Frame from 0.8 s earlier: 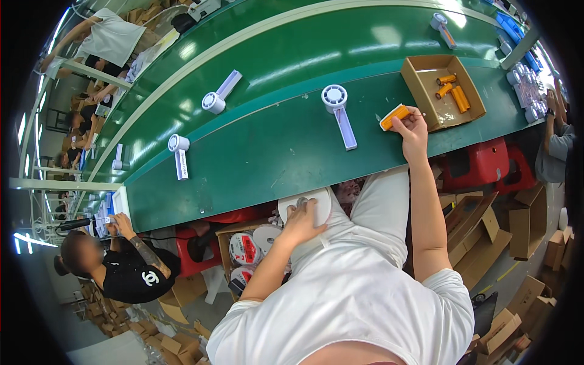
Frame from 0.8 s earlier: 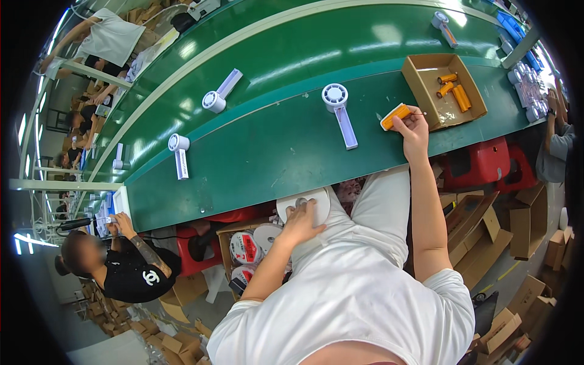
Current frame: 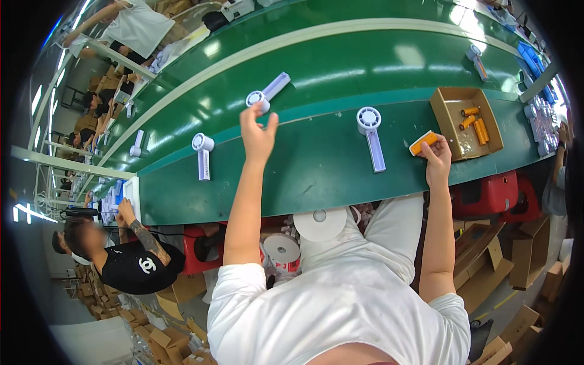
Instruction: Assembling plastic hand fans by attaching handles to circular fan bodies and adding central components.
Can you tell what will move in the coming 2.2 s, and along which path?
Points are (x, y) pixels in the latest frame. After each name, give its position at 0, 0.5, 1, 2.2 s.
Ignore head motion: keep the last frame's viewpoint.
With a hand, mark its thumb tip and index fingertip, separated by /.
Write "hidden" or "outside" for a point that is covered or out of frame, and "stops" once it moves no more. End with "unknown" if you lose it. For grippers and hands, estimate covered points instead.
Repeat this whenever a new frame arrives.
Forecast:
white and lavender hand fan: (266, 95) (283, 96) (358, 155) (370, 148)
left hand: (277, 118)/(263, 107) (282, 104)/(270, 87) (341, 151)/(344, 144) (368, 155)/(363, 146)

